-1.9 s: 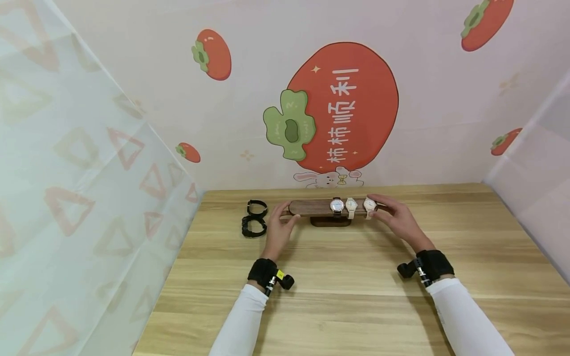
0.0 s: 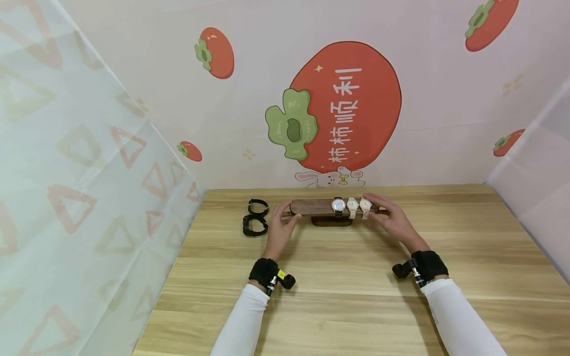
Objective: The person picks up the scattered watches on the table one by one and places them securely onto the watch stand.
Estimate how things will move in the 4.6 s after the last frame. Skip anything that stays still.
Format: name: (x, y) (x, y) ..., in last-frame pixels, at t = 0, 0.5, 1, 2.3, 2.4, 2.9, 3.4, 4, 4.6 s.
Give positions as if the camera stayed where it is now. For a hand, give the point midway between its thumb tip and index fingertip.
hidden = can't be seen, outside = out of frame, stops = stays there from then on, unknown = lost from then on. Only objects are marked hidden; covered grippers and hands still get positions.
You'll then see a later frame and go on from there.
chunky black digital watch: (254, 226) (254, 226) (254, 226) (254, 225) (254, 226) (258, 228) (267, 230) (283, 233) (305, 234)
left hand: (293, 208) (292, 208) (289, 211) (247, 221) (247, 222) (250, 227) (259, 231) (277, 233) (300, 234)
right hand: (362, 205) (361, 205) (364, 206) (374, 227) (374, 228) (373, 230) (372, 231) (363, 233) (346, 237)

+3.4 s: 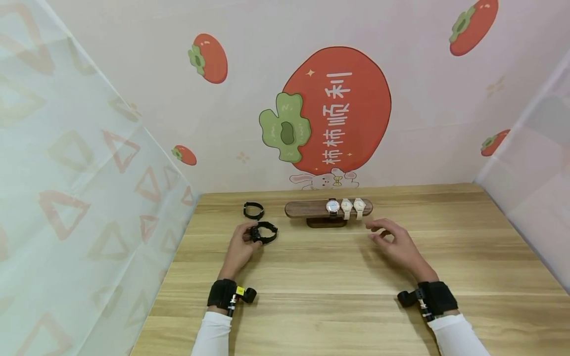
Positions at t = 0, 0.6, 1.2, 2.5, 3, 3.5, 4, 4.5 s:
chunky black digital watch: (263, 232) (278, 234) (300, 236) (321, 237) (326, 237) stops
left hand: (255, 233) (273, 235) (296, 236) (320, 237) stops
right hand: (366, 231) (357, 233) (341, 238) (327, 246) (334, 241) (337, 236) stops

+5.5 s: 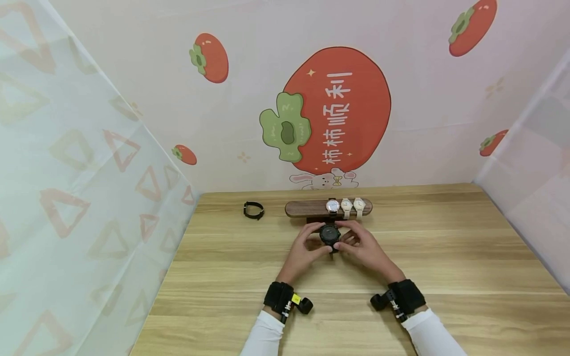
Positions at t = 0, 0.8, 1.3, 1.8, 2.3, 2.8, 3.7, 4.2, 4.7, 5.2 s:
chunky black digital watch: (330, 235) (332, 239) (331, 240) (331, 240) (329, 241) (329, 241) (318, 235) (307, 231) (300, 228) (291, 226)
left hand: (325, 236) (327, 239) (327, 241) (327, 240) (325, 240) (325, 241) (314, 236) (303, 231) (296, 229) (287, 226)
right hand: (331, 235) (329, 240) (329, 242) (334, 236) (356, 210) (359, 205) stops

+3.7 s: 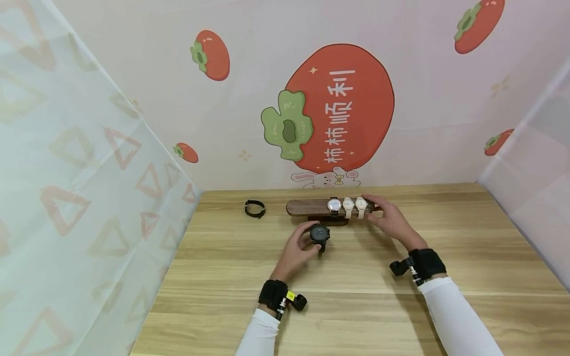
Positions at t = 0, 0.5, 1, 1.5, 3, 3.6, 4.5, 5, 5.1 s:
chunky black digital watch: (319, 234) (308, 230) (301, 228) (292, 225) (284, 212) (286, 209) (290, 207) stops
left hand: (316, 235) (304, 231) (297, 229) (288, 225) (280, 212) (282, 208) (284, 207) (289, 206) (290, 206)

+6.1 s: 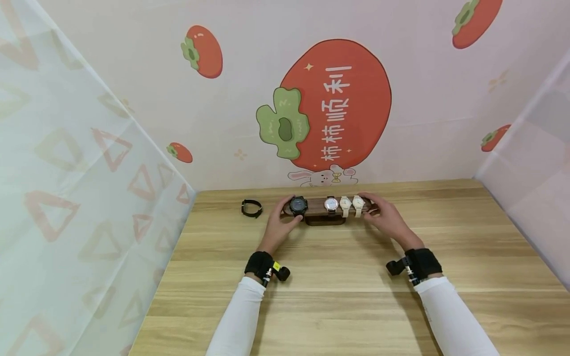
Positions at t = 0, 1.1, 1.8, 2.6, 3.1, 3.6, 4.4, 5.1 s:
chunky black digital watch: (298, 206) (305, 205) (313, 205) stops
left hand: (295, 206) (301, 206) (309, 206) (311, 206) (311, 206) (309, 206) (296, 210) (263, 208)

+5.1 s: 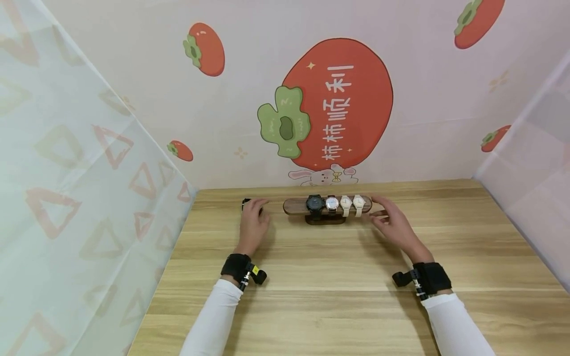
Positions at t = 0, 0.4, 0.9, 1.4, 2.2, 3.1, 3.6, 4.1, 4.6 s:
slim black round watch: (251, 206) (253, 207) (255, 209) (258, 210) (262, 213) (277, 225) (290, 229) (305, 230) (323, 229)
left hand: (263, 207) (247, 210) (246, 212) (251, 214) (256, 216) (275, 225) (287, 228) (302, 227) (319, 228)
right hand: (369, 208) (371, 218) (367, 223) (365, 224) (359, 228) (354, 231) (350, 232) (344, 233) (340, 227)

